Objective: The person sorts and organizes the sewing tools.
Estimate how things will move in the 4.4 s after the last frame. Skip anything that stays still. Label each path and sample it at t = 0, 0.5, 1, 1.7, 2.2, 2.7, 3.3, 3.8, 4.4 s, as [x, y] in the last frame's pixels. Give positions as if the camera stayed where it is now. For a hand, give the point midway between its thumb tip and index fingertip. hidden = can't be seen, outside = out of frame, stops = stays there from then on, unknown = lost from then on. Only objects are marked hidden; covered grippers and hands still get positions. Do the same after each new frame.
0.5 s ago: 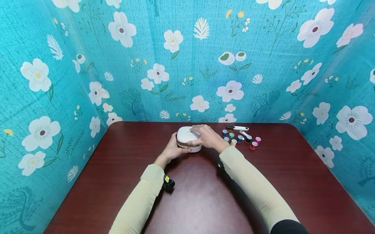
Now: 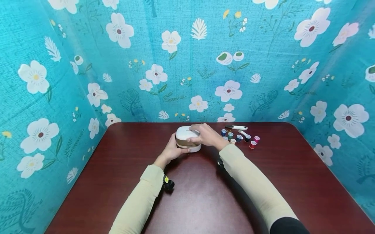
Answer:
right hand: [191, 134] [192, 131] [192, 129] [194, 126] [195, 124] [196, 123] [202, 114] [202, 116] [204, 117]

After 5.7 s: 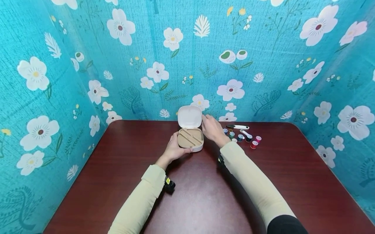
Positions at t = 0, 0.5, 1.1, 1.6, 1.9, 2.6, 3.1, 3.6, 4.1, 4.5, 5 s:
tan insert tray: [190, 138] [190, 138] [190, 138] [190, 138] [189, 138] [189, 138] [190, 138] [190, 136] [193, 135] [196, 135] [199, 136]
right hand: [205, 118] [203, 124] [197, 133] [195, 141] [194, 141] [193, 139] [194, 139] [195, 137] [198, 136] [201, 136] [204, 137]

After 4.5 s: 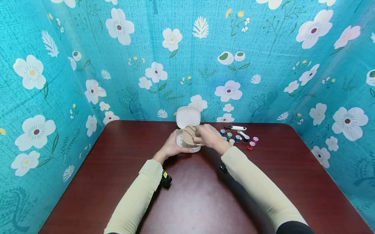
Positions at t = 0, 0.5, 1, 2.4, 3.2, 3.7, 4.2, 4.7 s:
tan insert tray: [195, 135] [197, 136] [198, 138] [207, 139] [211, 146] [211, 151] [210, 160] [203, 167]
right hand: [200, 136] [202, 137] [204, 139] [213, 141] [216, 147] [217, 152] [214, 160] [206, 168]

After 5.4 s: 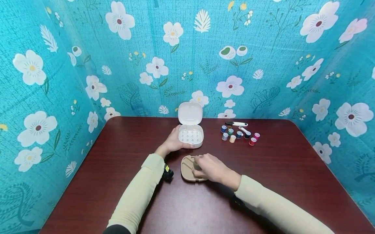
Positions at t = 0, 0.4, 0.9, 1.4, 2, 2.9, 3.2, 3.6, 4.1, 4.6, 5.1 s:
right hand: [199, 169] [198, 171] [197, 173] [204, 160] [221, 144] [235, 140] [238, 137] [239, 137] [237, 136] [235, 137] [232, 138]

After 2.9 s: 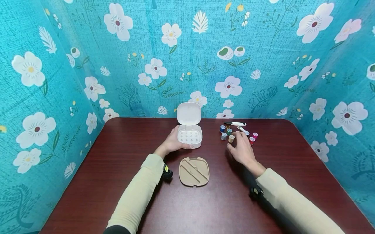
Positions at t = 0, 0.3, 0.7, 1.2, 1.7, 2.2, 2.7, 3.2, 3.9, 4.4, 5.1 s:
cream thread spool: [231, 138] [231, 138] [232, 138] [231, 139] [230, 139] [226, 142] [221, 141] [214, 139] [206, 137] [204, 135] [195, 130]
right hand: [234, 139] [236, 137] [237, 136] [236, 136] [234, 136] [230, 138] [226, 138] [218, 135] [210, 134] [207, 131] [197, 127]

